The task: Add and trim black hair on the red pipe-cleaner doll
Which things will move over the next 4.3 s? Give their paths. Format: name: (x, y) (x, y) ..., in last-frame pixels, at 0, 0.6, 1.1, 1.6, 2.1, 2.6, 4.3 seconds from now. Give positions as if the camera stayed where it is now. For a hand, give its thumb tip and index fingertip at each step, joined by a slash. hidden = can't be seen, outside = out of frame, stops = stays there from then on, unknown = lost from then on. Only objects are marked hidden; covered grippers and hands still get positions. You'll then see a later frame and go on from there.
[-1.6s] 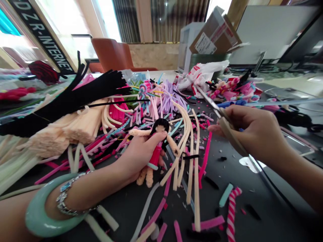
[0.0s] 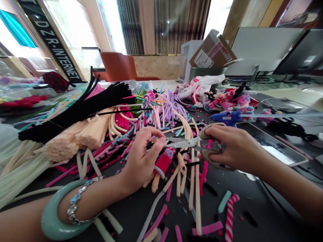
red pipe-cleaner doll with black hair: (164, 162) (164, 162) (164, 162) (167, 157) (164, 149) (163, 146) hidden
scissors with beige handles: (198, 142) (202, 132) (199, 139) (203, 134) (203, 130) (202, 132) (201, 133)
left hand: (162, 137)/(163, 139) (159, 132)/(159, 137) (160, 133)/(164, 139) (177, 160)/(164, 135) (171, 151)/(159, 131) (173, 150)/(156, 129) unknown
right hand: (206, 150)/(204, 141) (206, 141)/(209, 132) (205, 148)/(208, 139) (209, 142)/(209, 133) (209, 141)/(210, 133) (210, 142)/(211, 132) (204, 139)/(214, 131)

